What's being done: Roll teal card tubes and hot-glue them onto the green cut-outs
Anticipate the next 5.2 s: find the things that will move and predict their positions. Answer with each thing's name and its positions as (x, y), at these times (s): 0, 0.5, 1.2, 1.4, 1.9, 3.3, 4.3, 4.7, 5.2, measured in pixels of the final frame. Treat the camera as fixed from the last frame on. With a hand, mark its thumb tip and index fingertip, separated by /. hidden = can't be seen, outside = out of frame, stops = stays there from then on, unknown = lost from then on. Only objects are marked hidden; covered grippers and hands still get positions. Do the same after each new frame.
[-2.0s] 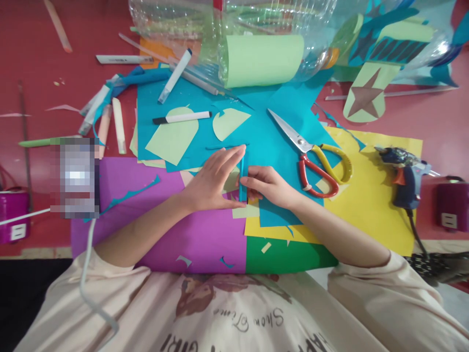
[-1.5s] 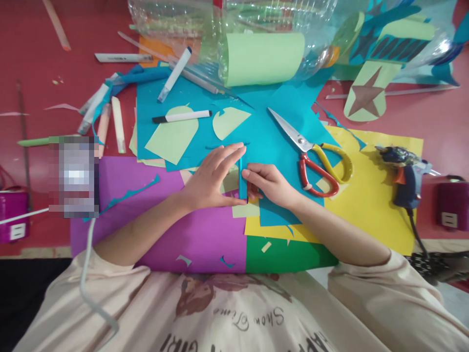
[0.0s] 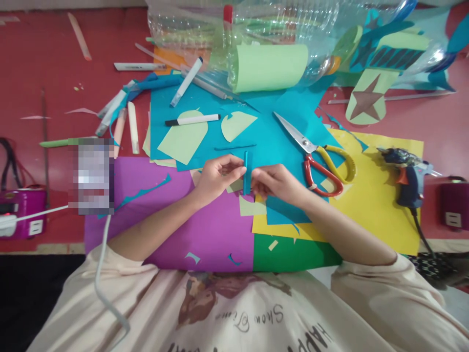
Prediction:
rolled teal card tube: (248, 173) (247, 172) (242, 169) (241, 168) (239, 167) (242, 170) (241, 170) (240, 167) (238, 164)
blue hot glue gun: (407, 175) (407, 175) (384, 146) (313, 145) (302, 157) (299, 162) (299, 163) (295, 166) (294, 167)
left hand: (253, 170)/(243, 171) (251, 171)/(242, 171) (248, 167)/(237, 165) (248, 166)/(235, 164) (246, 163)/(233, 164) (248, 167)/(237, 168) (247, 168)/(237, 169) (245, 164)/(234, 167) (242, 161)/(233, 163)
right hand: (251, 166)/(256, 187) (401, 188)/(415, 192) (346, 169)/(345, 158) (295, 166)/(290, 164) (282, 173)/(281, 174) (277, 176)/(281, 180) (276, 177)/(282, 181) (275, 180)/(280, 183) (274, 181)/(279, 185)

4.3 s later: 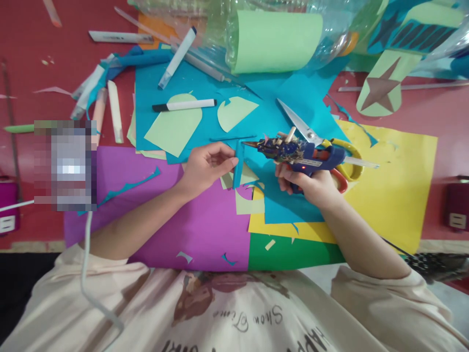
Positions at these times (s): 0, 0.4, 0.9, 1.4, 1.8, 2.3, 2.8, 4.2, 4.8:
rolled teal card tube: (238, 164) (237, 161) (235, 157) (231, 152) (228, 146) (222, 141) (217, 137) (220, 140) (235, 155)
blue hot glue gun: (304, 157) (300, 161) (298, 162) (293, 166) (291, 167) (288, 168) (288, 167) (418, 168) (418, 168)
left hand: (244, 162)/(233, 163) (242, 158)/(230, 161) (239, 154)/(229, 156) (234, 148)/(223, 152) (231, 143)/(219, 147) (223, 137)/(216, 138) (219, 127)/(209, 137) (225, 133)/(211, 139) (233, 147)/(221, 152)
right hand: (276, 173)/(283, 178) (275, 176)/(281, 179) (274, 178)/(279, 182) (274, 181)/(276, 184) (272, 183)/(276, 185) (274, 184)/(276, 186) (274, 185)/(276, 186) (444, 159)/(455, 183) (230, 175)/(238, 166)

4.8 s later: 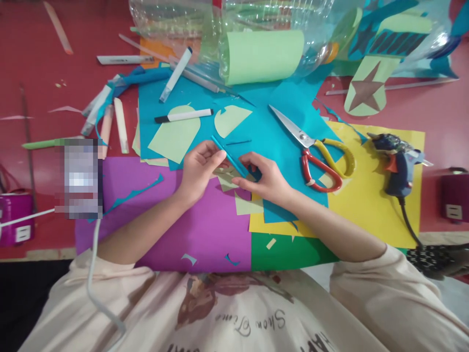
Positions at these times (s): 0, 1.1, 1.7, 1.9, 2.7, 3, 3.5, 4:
rolled teal card tube: (232, 159) (240, 162) (240, 165) (240, 165) (241, 162) stops
left hand: (229, 152)/(219, 157) (240, 163)/(230, 164) (239, 170)/(232, 147) (240, 170)/(232, 146) (241, 169)/(238, 158) (240, 168)/(238, 162) (240, 168)/(238, 162) (238, 167)/(233, 136)
right hand: (228, 177)/(236, 169) (243, 166)/(244, 165) (241, 166)/(242, 168) (241, 166)/(242, 168) (245, 164)/(245, 165) stops

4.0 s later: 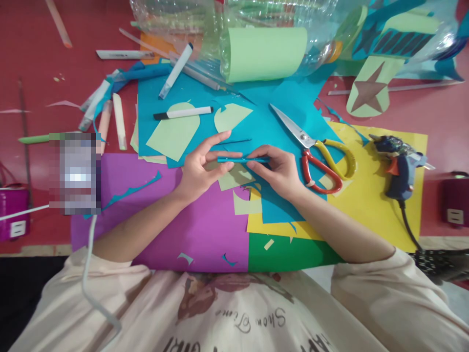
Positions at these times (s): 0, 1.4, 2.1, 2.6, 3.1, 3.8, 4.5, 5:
rolled teal card tube: (243, 160) (242, 162) (242, 158) (242, 159) (242, 159) (242, 162) (242, 154) (241, 148)
left hand: (238, 166)/(233, 135) (240, 167)/(240, 152) (237, 162)/(237, 157) (237, 162)/(236, 158) (237, 161)/(235, 158) (240, 166)/(240, 162) (233, 158)/(231, 157) (228, 149)/(219, 149)
right hand: (244, 162)/(245, 162) (243, 165)/(244, 165) (248, 164)/(241, 157) (249, 164)/(240, 159) (248, 165)/(241, 159) (247, 167)/(239, 162) (250, 157)/(250, 156) (260, 145)/(260, 143)

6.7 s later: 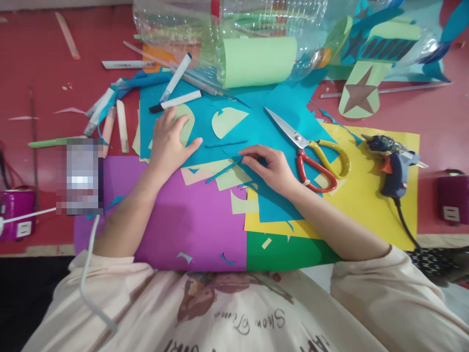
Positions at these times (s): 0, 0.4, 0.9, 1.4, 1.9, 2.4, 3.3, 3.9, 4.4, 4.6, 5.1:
rolled teal card tube: (224, 170) (224, 170) (216, 123) stops
blue hot glue gun: (394, 162) (394, 162) (394, 162) (394, 162) (394, 162) (394, 162) (394, 162) (394, 162) (394, 162) (395, 161) (382, 159)
light green arch-shaped cut-out: (178, 129) (185, 133) (205, 121) (231, 138) (228, 158) (245, 161) (248, 184) (237, 184) (237, 179) stops
left hand: (200, 142)/(194, 126) (198, 147)/(193, 139) (195, 130)/(190, 143) (219, 150)/(206, 153) (219, 151)/(213, 149) (232, 178)/(227, 181) (239, 175)/(248, 171) (234, 172)/(242, 175) (234, 168)/(245, 167) (234, 166)/(246, 170) (231, 164)/(242, 165)
right hand: (240, 159)/(236, 159) (242, 158)/(236, 160) (252, 150)/(247, 168) (244, 156)/(253, 157) (250, 151)/(246, 152) (265, 140)/(265, 143) (248, 162)/(242, 159) (264, 147)/(250, 151) (376, 189)/(399, 183) (372, 179)/(393, 178) (350, 177)/(355, 174)

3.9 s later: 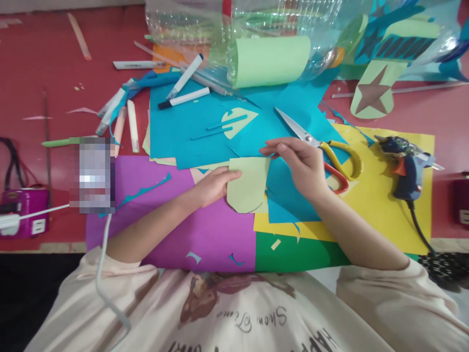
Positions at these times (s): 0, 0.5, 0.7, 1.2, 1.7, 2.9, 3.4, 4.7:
blue hot glue gun: (407, 164) (407, 164) (409, 162) (398, 160) (297, 153) (285, 165) stops
left hand: (243, 172)/(252, 175) (244, 168)/(254, 167) (244, 166)/(255, 170) (240, 164)/(252, 165) (241, 170)/(251, 163) (248, 173)/(254, 175) (248, 173)/(255, 176) (246, 172)/(251, 172)
right hand: (276, 147)/(261, 151) (387, 190)/(412, 185) (383, 181)/(406, 179) (364, 178)/(369, 175) (277, 173)/(278, 178) (263, 181)/(272, 190) stops

